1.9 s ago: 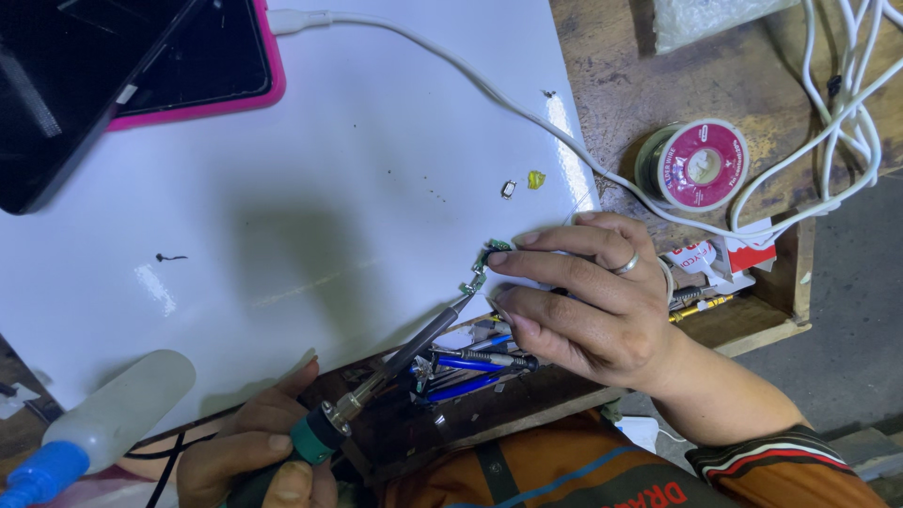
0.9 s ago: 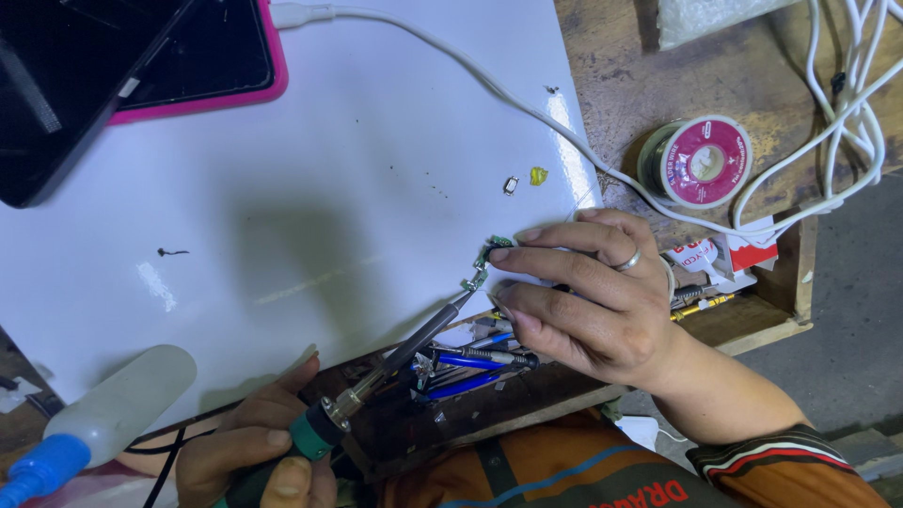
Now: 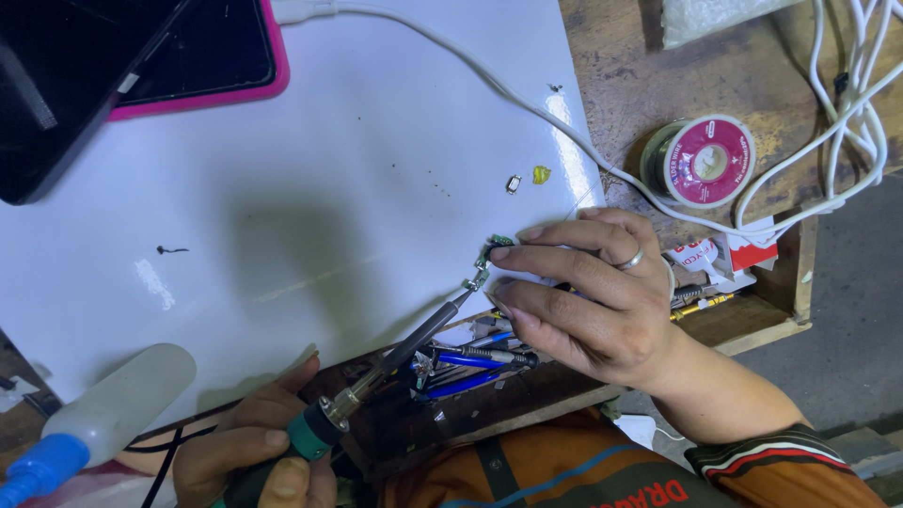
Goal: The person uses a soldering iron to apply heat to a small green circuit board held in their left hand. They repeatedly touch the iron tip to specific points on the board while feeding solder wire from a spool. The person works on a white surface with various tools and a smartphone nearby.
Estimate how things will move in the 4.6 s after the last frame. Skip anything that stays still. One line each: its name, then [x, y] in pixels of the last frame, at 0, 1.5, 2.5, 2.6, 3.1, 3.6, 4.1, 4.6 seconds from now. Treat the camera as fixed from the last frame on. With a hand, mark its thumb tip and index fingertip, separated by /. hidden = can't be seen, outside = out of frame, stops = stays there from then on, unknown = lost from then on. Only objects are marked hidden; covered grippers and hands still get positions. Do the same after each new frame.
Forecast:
right hand: [508, 315]/[500, 288] [507, 315]/[496, 289] [508, 311]/[497, 286] [508, 310]/[497, 285] [510, 304]/[498, 286] stops

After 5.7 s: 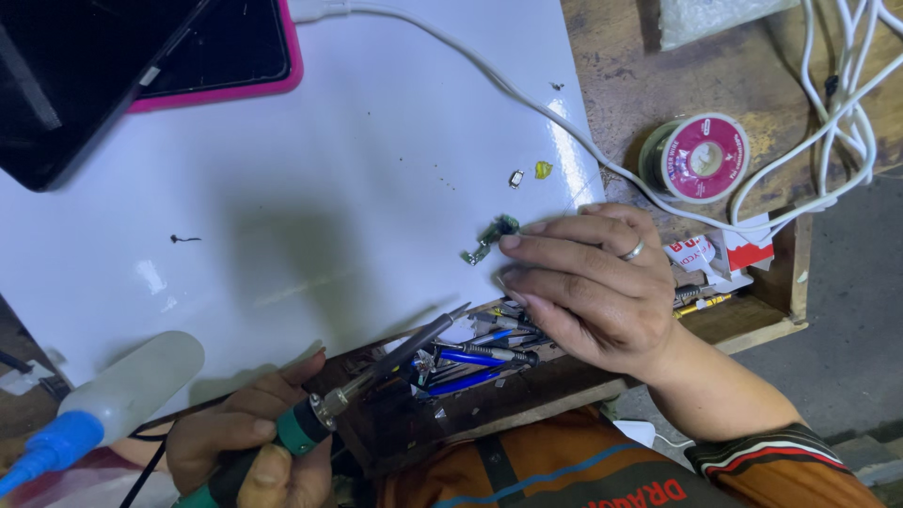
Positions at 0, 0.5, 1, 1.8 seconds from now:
soldering iron with green handle: [319, 413] [325, 412] [335, 404] [329, 392]
small green circuit board: [488, 240] [498, 242] [498, 242] [513, 242]
left hand: [271, 446]/[255, 420] [285, 445]/[268, 416] [295, 434]/[282, 411] [288, 417]/[274, 401]
right hand: [519, 290]/[514, 276] [634, 226]/[642, 206] [625, 264]/[650, 234] [549, 283]/[542, 262]

